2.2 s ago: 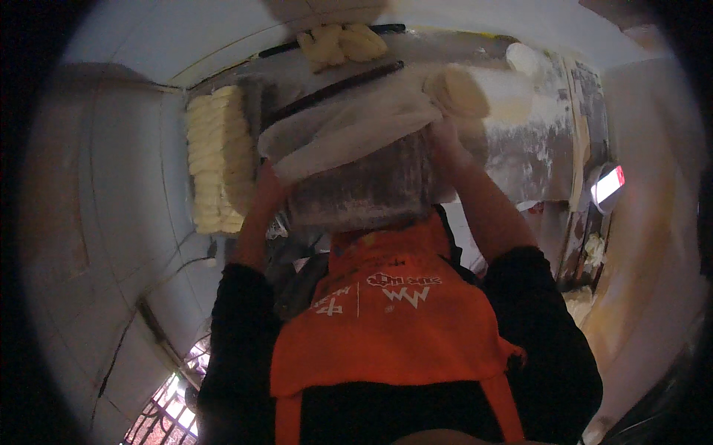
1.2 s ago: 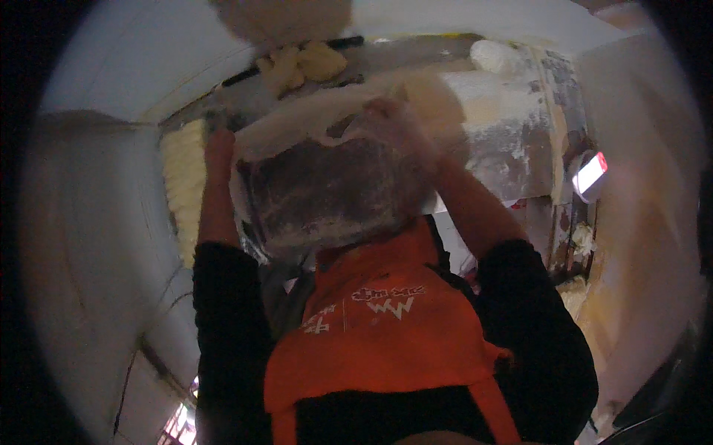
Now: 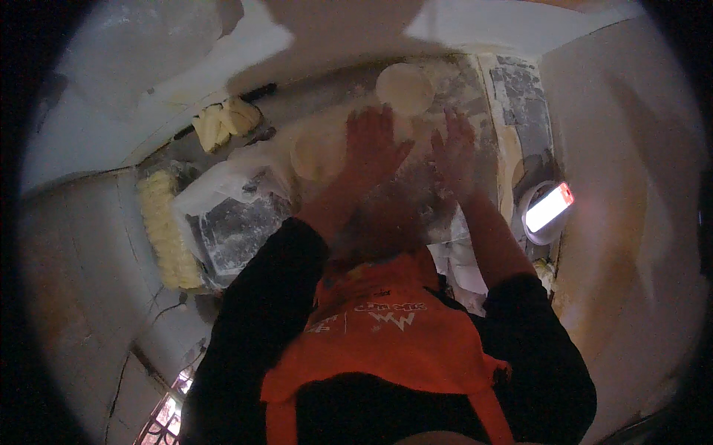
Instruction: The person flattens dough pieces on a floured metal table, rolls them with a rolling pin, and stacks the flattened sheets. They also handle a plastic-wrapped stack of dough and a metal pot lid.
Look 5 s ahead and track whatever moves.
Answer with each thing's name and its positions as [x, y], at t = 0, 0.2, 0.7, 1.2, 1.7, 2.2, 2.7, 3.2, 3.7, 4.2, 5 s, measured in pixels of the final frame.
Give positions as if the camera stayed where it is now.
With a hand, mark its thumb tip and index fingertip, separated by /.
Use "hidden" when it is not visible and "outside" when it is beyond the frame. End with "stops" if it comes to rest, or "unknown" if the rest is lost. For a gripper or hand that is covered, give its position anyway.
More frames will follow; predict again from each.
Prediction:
flat oblong dough slab: [362, 150] [366, 140] [358, 144] [362, 140] [374, 155] [261, 240] [257, 204] [249, 196] [238, 211] [230, 212] [230, 212]
flat oblong dough slab: hidden hidden hidden hidden hidden [336, 146] [336, 146] [336, 146] [336, 146] [352, 144] [318, 182]
left hand: [403, 139]/[384, 109] [362, 144]/[348, 115] [318, 155]/[306, 147] [342, 151]/[313, 143] [360, 173]/[340, 134] [229, 256]/[226, 236] [218, 212]/[221, 201] [242, 200]/[219, 185] [265, 202]/[260, 191] [317, 146]/[299, 143] [281, 196]/[274, 173]
right hand: [435, 137]/[440, 116] [441, 131]/[446, 117] [416, 132]/[424, 122] [397, 126]/[404, 122] [415, 139]/[402, 136] [290, 206]/[279, 214] [269, 195]/[283, 176] [252, 228]/[249, 208] [366, 173]/[373, 157] [383, 122]/[400, 117] [378, 169]/[364, 147]

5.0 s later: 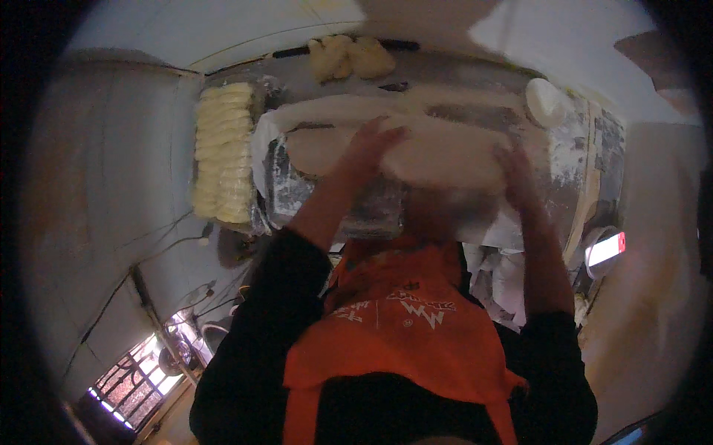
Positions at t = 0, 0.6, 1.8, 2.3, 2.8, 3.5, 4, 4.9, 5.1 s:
thin white cloth: [329, 110] [329, 110] [340, 125] [341, 168] [346, 156] [572, 147] [593, 169] [598, 170] [590, 163]
floured metal tray: [329, 184] [329, 184] [329, 184] [338, 185] [339, 180] [563, 158] [587, 169] [590, 164] [582, 156]
flat oblong dough slab: [443, 154] [338, 148] [335, 154] hidden hidden hidden hidden hidden hidden
left hand: [403, 153]/[395, 127] [294, 136]/[301, 130] [269, 151]/[260, 141] [275, 204]/[270, 195] [265, 186]/[259, 182] [475, 58]/[474, 49] [555, 86]/[556, 79] [417, 125]/[420, 109] [391, 121]/[392, 107]
right hand: [496, 164]/[492, 139] [382, 136]/[386, 124] [414, 147]/[424, 127] [399, 214]/[406, 197] [393, 200]/[396, 196] [561, 210]/[557, 207] [554, 212]/[550, 211] [545, 206]/[541, 205] [546, 196]/[541, 197]

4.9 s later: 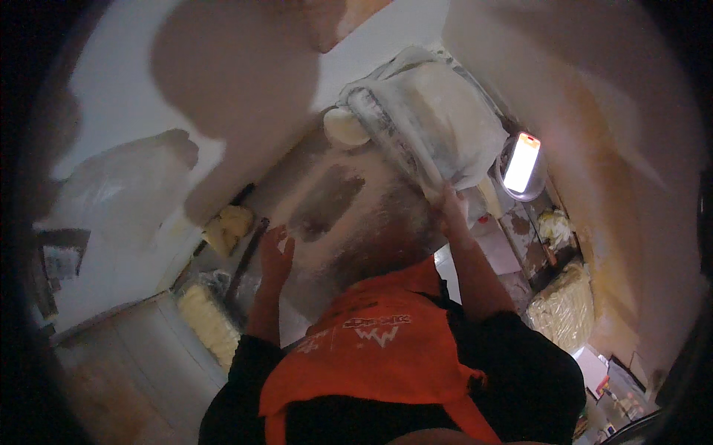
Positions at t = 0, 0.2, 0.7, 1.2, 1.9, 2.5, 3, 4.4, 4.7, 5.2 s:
thin white cloth: [435, 122] [432, 120] [446, 112] stops
clump of dough scraps: [227, 229] [227, 229] [227, 229] [227, 229] [243, 222] [234, 231] [243, 250] [228, 240] stops
long dark stick: [246, 261] [246, 261] [246, 261] [246, 261] [246, 261] [246, 261] [246, 261] [341, 292] [404, 314] [347, 271]
left hand: [291, 241]/[284, 228] [276, 252]/[269, 242] [271, 301]/[268, 296] [269, 295]/[266, 289] [227, 238]/[228, 235] [236, 236]/[225, 226] [229, 265]/[242, 246] [321, 300]/[314, 294] [372, 313]/[368, 303] [341, 275]/[324, 259]
right hand: [441, 185]/[442, 185] [441, 174]/[440, 176] [456, 166]/[465, 155] [470, 169]/[470, 167] [286, 232]/[286, 221] [242, 229]/[252, 216] [236, 244]/[235, 234] [483, 304]/[485, 294] [435, 295]/[432, 285] [383, 253]/[370, 244]

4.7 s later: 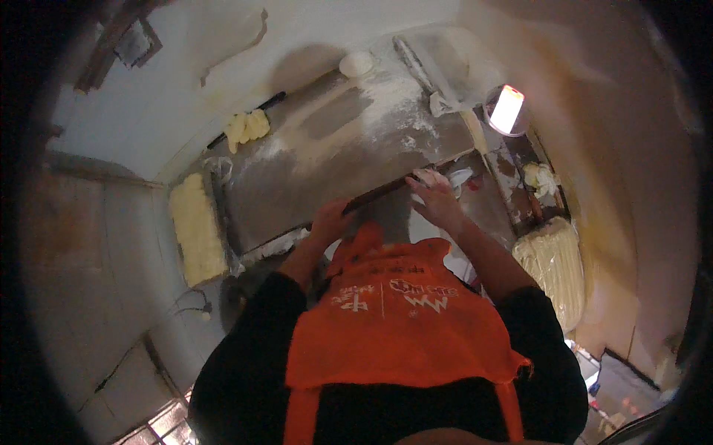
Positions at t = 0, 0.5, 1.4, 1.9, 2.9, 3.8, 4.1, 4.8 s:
long dark stick: [381, 191] [345, 168] [340, 146] [368, 105] [348, 120] [337, 92] [327, 93] [327, 93]
clear plastic wrap: [551, 273] [551, 273] [551, 273] [551, 273] [551, 273] [551, 273] [537, 280] [554, 289]
left hand: [350, 213]/[349, 203] [332, 182]/[323, 163] [329, 155]/[326, 149] [348, 107]/[344, 104] [330, 130]/[326, 111] [304, 147]/[297, 137] [416, 200]/[417, 188] [510, 310]/[506, 307]
right hand: [415, 200]/[413, 180] [376, 168]/[367, 156] [381, 142]/[373, 129] [403, 98]/[404, 92] [376, 124]/[376, 113] [438, 208]/[437, 196] [483, 299]/[482, 296] [534, 320]/[533, 308]

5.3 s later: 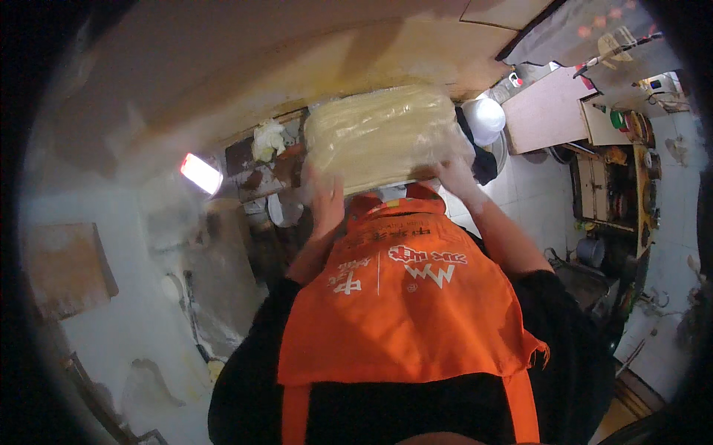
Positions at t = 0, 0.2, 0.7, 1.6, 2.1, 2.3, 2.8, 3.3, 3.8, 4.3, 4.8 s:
clear plastic wrap: [384, 138] [380, 136] [381, 108] [374, 100] stops
bunch of long dough strips: [382, 147] [382, 147] [382, 147] [385, 142] [382, 144] [380, 142] [376, 145] [368, 145] [370, 123] [356, 141] [369, 145]
left hand: [334, 177]/[318, 162] [320, 177]/[314, 164] [325, 150]/[310, 153] [336, 152]/[321, 142] [326, 142]/[317, 139] [324, 141]/[315, 138] [321, 153]/[313, 148] [327, 142]/[314, 137] [295, 117]/[285, 116] [296, 162]/[283, 153] [313, 149]/[308, 139]
right hand: [435, 159]/[436, 137] [446, 157]/[448, 138] [451, 133]/[455, 127] [444, 131]/[450, 115] [436, 131]/[441, 123] [435, 133]/[436, 123] [425, 141]/[428, 123] [409, 135]/[416, 119] [450, 105]/[448, 101] [416, 131]/[416, 119] [427, 126]/[426, 120]

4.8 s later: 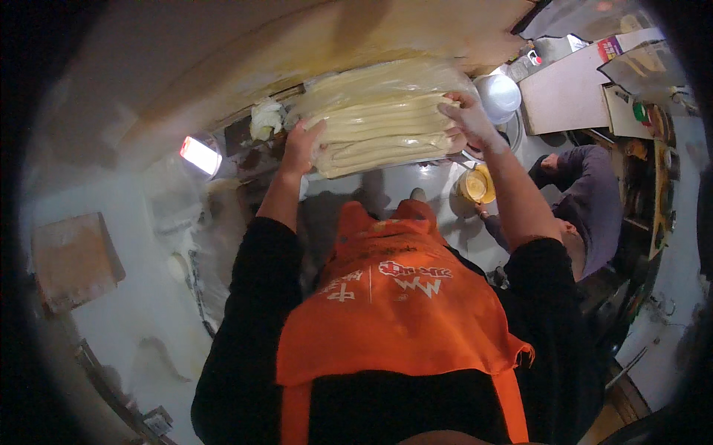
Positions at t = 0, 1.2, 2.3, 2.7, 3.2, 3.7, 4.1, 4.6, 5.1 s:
bunch of long dough strips: [381, 120] [378, 118] [379, 135] [379, 137] [388, 132] [376, 125] [376, 126] [378, 133] [381, 136]
left hand: [321, 125]/[317, 114] [344, 132]/[339, 120] [323, 155]/[310, 153] [325, 152]/[313, 150] [329, 147]/[322, 133] [429, 122]/[441, 108] [435, 112]/[438, 102] [416, 138]/[414, 120] [443, 148]/[447, 120]
right hand: [441, 103]/[441, 96] [430, 111]/[433, 102] [446, 120]/[457, 116] [446, 122]/[458, 114] [450, 119]/[458, 104] [450, 117]/[458, 111] [449, 122]/[456, 116] [441, 148]/[447, 119] [452, 143]/[453, 123]

